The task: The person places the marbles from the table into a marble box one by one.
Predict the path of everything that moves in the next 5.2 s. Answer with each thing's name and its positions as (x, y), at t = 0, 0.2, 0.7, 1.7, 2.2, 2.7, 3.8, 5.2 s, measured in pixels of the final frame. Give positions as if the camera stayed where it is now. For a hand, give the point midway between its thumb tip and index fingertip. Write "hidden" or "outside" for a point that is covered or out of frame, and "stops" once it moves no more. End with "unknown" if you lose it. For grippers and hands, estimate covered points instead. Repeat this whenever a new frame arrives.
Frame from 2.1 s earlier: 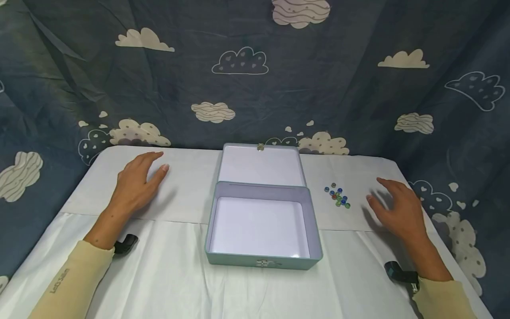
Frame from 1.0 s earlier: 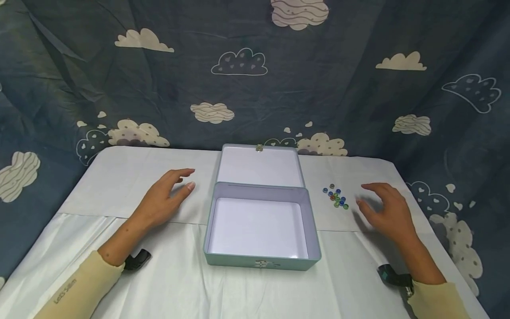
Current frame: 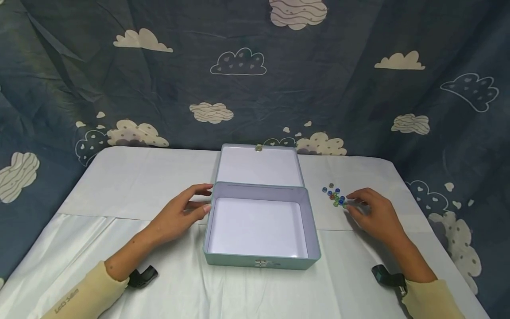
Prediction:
green glass marble: (345, 206) (345, 206) (345, 206) (344, 208) (341, 206) (336, 205) (322, 211) (224, 219)
right hand: (354, 202) (354, 203) (353, 206) (352, 206) (348, 204) (343, 203) (329, 209) (322, 214)

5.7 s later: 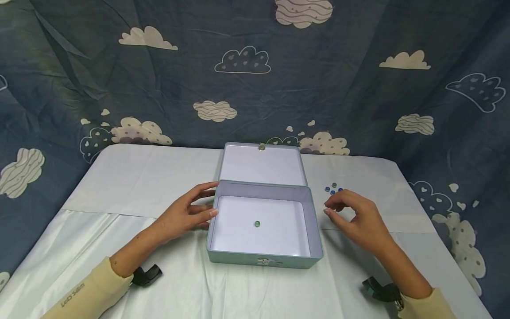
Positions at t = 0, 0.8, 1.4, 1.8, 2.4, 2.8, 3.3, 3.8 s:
right hand: (331, 208) (345, 201) (351, 203) (351, 205) (351, 208) (352, 207) (347, 204) (341, 203)

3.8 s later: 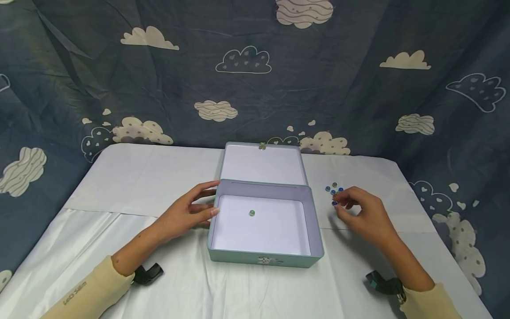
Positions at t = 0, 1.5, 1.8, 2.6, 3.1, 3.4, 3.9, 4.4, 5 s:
dark blue glass marble: (335, 203) (316, 210) (269, 206) stops
right hand: (341, 203) (324, 212) (323, 212) (339, 201) (342, 201) (342, 203) (342, 204) (344, 208) (340, 208)

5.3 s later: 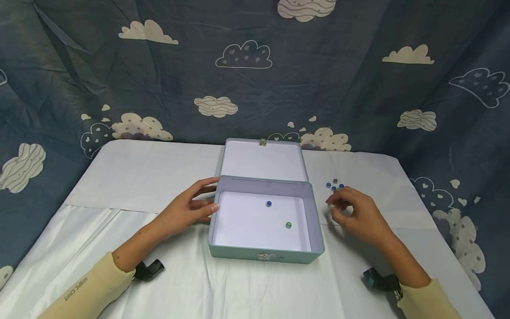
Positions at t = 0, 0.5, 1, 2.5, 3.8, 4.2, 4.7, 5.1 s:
yellow-green glass marble: (331, 206) (325, 211) (321, 222) (252, 208) stops
right hand: (337, 206) (331, 211) (327, 221) (338, 208) (353, 195) stops

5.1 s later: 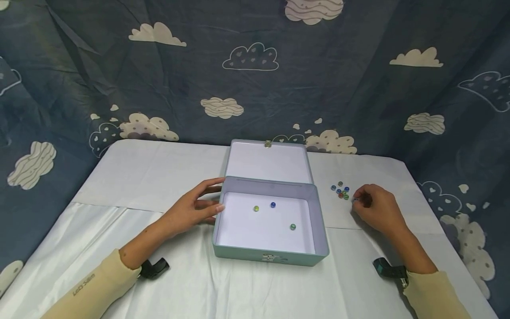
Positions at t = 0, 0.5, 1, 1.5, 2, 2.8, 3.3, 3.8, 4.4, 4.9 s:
light blue glass marble: (354, 199) (351, 199) (345, 200) (339, 203) (333, 206) (323, 214) (278, 215) stops
right hand: (362, 200) (357, 199) (350, 199) (345, 202) (339, 206) (328, 213) (326, 215) (336, 206) (346, 198) (351, 198)

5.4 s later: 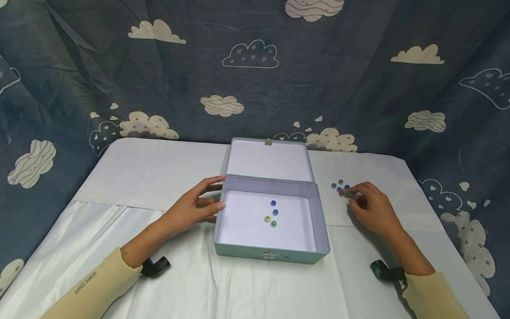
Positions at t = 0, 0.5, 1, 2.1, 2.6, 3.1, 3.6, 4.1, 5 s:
green glass marble: (347, 195) (347, 198) (347, 203) (340, 205) (334, 207) (329, 211) (325, 215) (306, 228) (306, 228)
right hand: (355, 196) (355, 200) (355, 203) (347, 204) (340, 206) (336, 210) (332, 215) (331, 216) (339, 205)

